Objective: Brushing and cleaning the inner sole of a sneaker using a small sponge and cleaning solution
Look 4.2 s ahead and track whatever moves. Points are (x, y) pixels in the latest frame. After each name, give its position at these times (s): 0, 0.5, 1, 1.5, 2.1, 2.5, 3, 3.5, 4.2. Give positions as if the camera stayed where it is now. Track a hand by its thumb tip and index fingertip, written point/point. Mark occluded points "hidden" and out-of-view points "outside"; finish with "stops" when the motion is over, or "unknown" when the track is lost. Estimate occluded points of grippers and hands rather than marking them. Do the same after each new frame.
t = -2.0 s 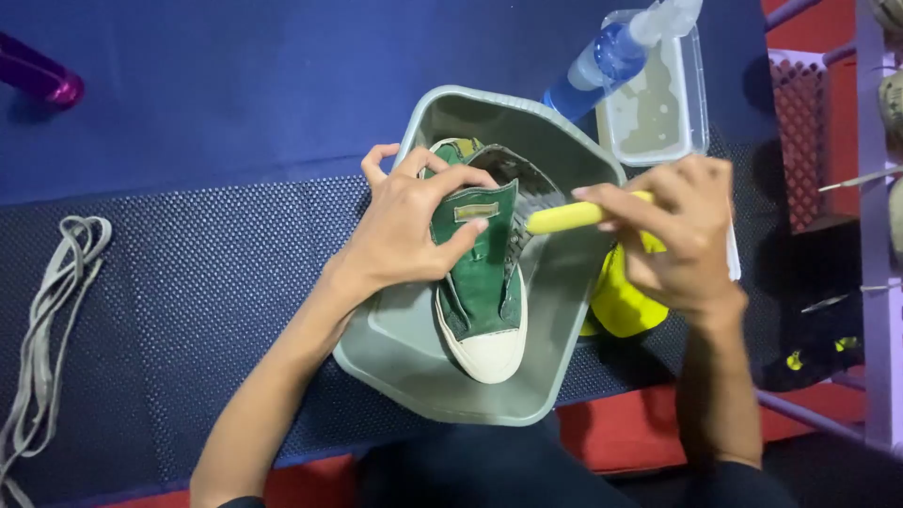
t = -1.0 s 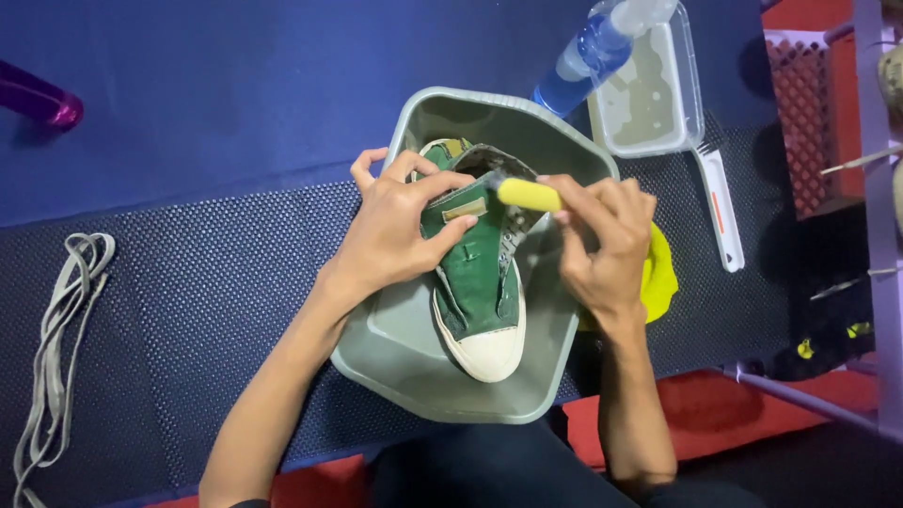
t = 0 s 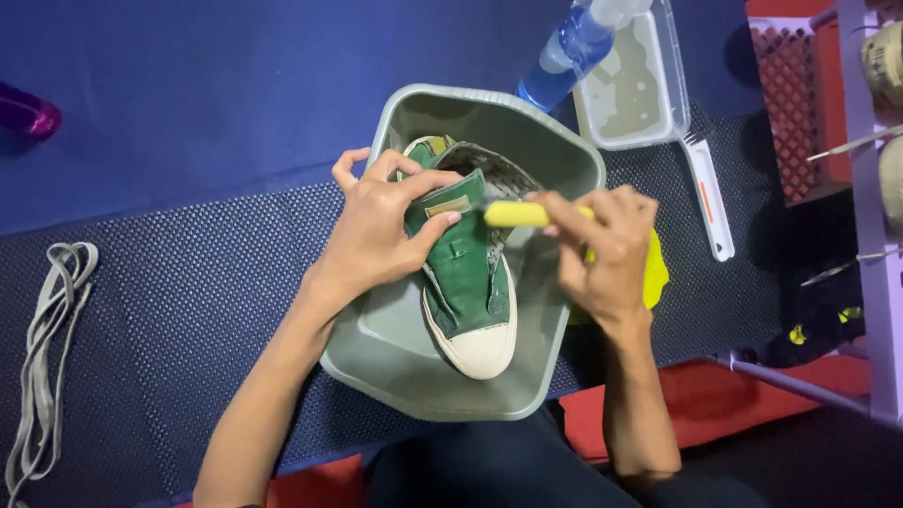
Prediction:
yellow-handled brush: (536, 214) (527, 236) (557, 236) (667, 197) (667, 209) stops
yellow cloth: (643, 274) (643, 274) (643, 274) (643, 274) (689, 272) (538, 236) (524, 266) (516, 286) (510, 297)
left hand: (449, 219)/(456, 184) (452, 216)/(459, 185) (451, 213)/(455, 193) (472, 205)/(466, 203) (472, 197)/(466, 193) (445, 194)/(455, 186) (448, 191)/(456, 184) (460, 187)/(464, 191) (467, 189)/(467, 184)
right hand: (552, 223)/(539, 206) (539, 239)/(529, 233) (563, 243)/(552, 226) (675, 207)/(683, 206) (680, 263)/(725, 289) (484, 265)/(453, 237) (547, 267)/(510, 231) (470, 335)/(473, 343) (465, 345)/(456, 320)

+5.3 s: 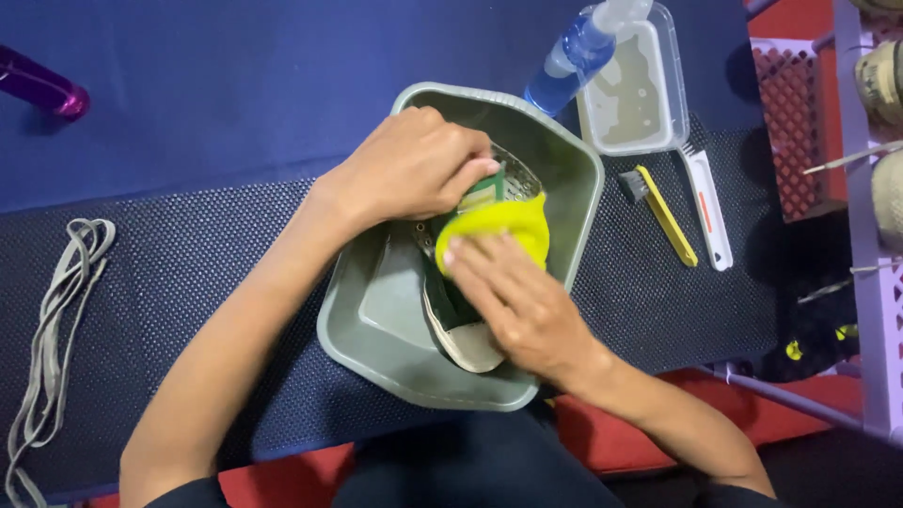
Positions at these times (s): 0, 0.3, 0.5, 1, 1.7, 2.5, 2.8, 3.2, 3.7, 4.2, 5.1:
yellow cloth: (499, 233) (505, 223) (511, 251) (513, 290) (487, 283) (498, 279) (526, 220) (486, 277) (485, 222) (498, 229) (529, 208)
left hand: (488, 159)/(464, 177) (487, 159)/(467, 165) (494, 170)/(475, 168) (486, 157)/(462, 156) (487, 148)/(462, 160) (478, 148)/(451, 153) (475, 152)/(460, 158) (464, 156)/(456, 163) (475, 232)/(468, 181) (457, 229)/(469, 191) (459, 241)/(487, 204)
right hand: (468, 285)/(444, 261) (451, 271)/(441, 248) (458, 311)/(457, 297) (540, 315)/(522, 319) (495, 335)/(464, 308) (470, 348)/(479, 348) (561, 239)/(556, 261) (524, 314)/(498, 321) (459, 228)/(442, 211) (510, 205)/(483, 192) (506, 234)/(487, 225)

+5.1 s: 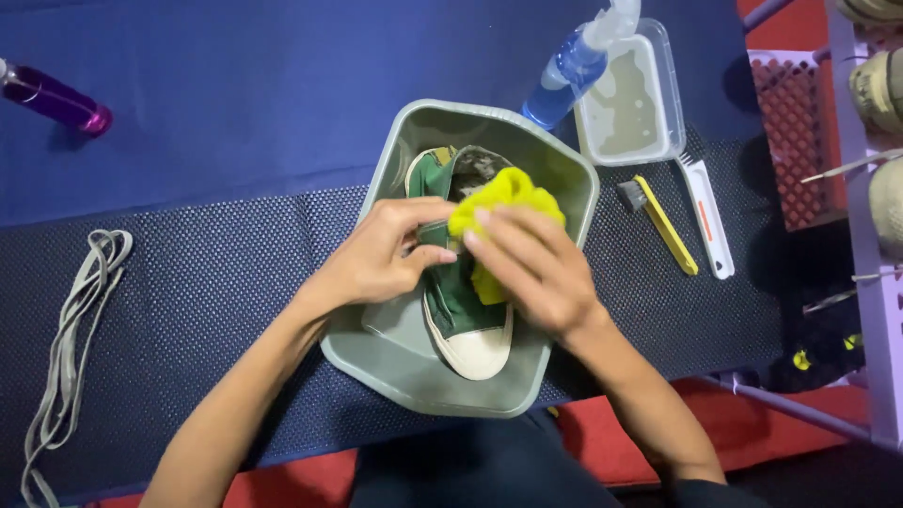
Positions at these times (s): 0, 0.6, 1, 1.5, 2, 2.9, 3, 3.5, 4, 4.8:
green high-top sneaker: (461, 262) (462, 258) (457, 265) (454, 254) (451, 198) stops
yellow cloth: (505, 219) (636, 226) (625, 244) stops
left hand: (453, 251)/(480, 215) (468, 396)/(485, 404) (421, 317)/(414, 277) (416, 204)/(405, 199) (410, 187)/(403, 158) (410, 260)/(402, 241) (405, 258)/(399, 243) (405, 331)/(405, 279) (411, 338)/(413, 280) (432, 348)/(412, 293)
right hand: (496, 244)/(478, 235) (701, 224)/(682, 196) (585, 208)/(599, 162) (515, 169)/(509, 161) (538, 154)/(534, 141) (483, 262)/(469, 268) (481, 263)/(469, 269) (563, 222)/(541, 213) (721, 158)/(759, 113) (677, 225)/(684, 201)

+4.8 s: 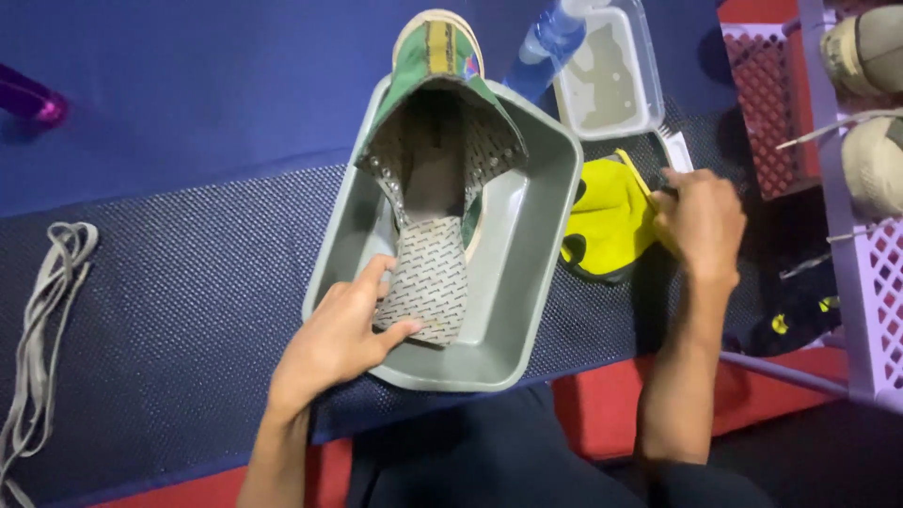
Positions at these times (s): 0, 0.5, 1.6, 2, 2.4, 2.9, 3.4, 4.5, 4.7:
green high-top sneaker: (435, 178) (432, 177) (430, 184) (425, 186) (423, 188) stops
yellow-handled brush: (648, 195) (689, 183) (654, 124) (642, 135) (433, 288) (416, 291) (421, 295) (418, 312) (422, 308)
left hand: (421, 329)/(397, 275) (413, 347)/(396, 273) (405, 340)/(391, 288) (400, 342)/(385, 287) (392, 346)/(380, 301) (387, 354)/(392, 302) (388, 353)/(387, 302) (395, 355)/(381, 300) (397, 352)/(384, 299)
right hand: (658, 197)/(664, 173) (693, 203)/(700, 181) (661, 128)/(662, 90) (645, 139)/(646, 120) (450, 287)/(418, 293) (419, 305)/(385, 310) (415, 345)/(384, 307) (418, 331)/(381, 323) (412, 334)/(387, 314)

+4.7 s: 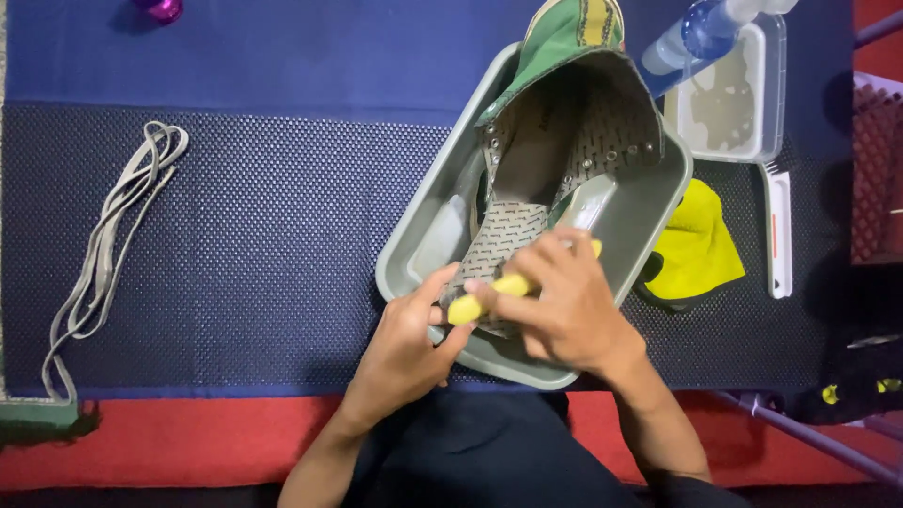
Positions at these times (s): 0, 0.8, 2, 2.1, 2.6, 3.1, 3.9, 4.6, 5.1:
yellow-handled brush: (519, 284) (544, 257) (536, 253) (547, 245) (555, 233) (533, 250) (536, 258) (558, 247) (549, 257)
left hand: (469, 323)/(465, 267) (477, 323)/(466, 258) (476, 329)/(462, 255) (476, 328)/(462, 254) (474, 328)/(462, 254) (474, 329)/(459, 253) (474, 329)/(463, 255) (486, 316)/(464, 253) (486, 316)/(467, 253)
right hand: (497, 307)/(474, 282) (519, 273)/(504, 258) (501, 276)/(507, 274) (516, 263)/(522, 261) (518, 251)/(527, 244) (502, 292)/(490, 265) (503, 281)/(497, 274) (530, 264)/(533, 271) (518, 280)/(521, 278)

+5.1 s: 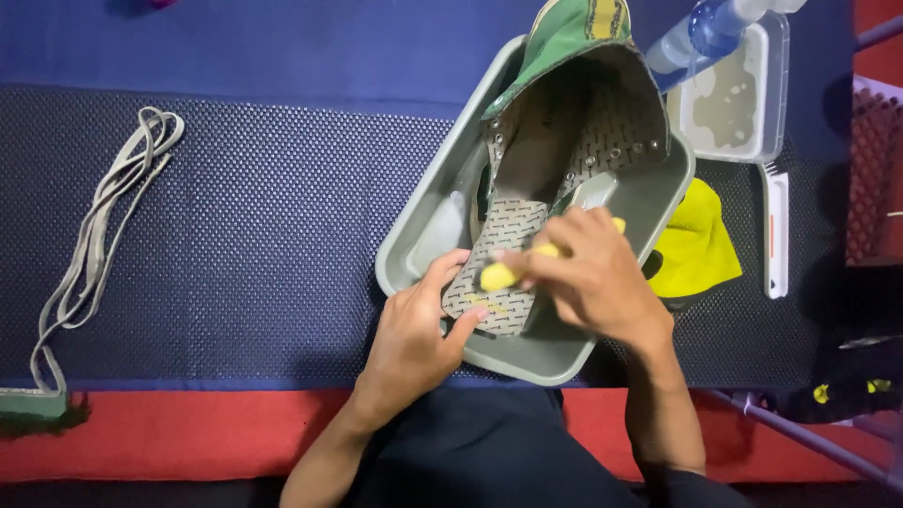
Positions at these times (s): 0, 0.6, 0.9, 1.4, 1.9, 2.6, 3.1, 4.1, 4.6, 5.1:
yellow-handled brush: (549, 253) (570, 240) (552, 263) (570, 252) (570, 254) (547, 284) (561, 294) (540, 289) (539, 251) (531, 254)
left hand: (485, 311)/(466, 248) (488, 313)/(468, 248) (486, 325)/(471, 245) (488, 329)/(471, 249) (485, 332)/(469, 248) (474, 329)/(466, 258) (470, 330)/(472, 255) (478, 328)/(483, 285) (487, 321)/(472, 284) (486, 320)/(473, 259)
right hand: (518, 275)/(521, 274) (535, 263)/(546, 261) (527, 286)/(530, 292) (539, 276)/(537, 272) (541, 277)/(533, 268) (516, 306)/(500, 298) (538, 340)/(511, 308) (513, 302)/(480, 289) (496, 274)/(478, 251) (508, 266)/(479, 270)

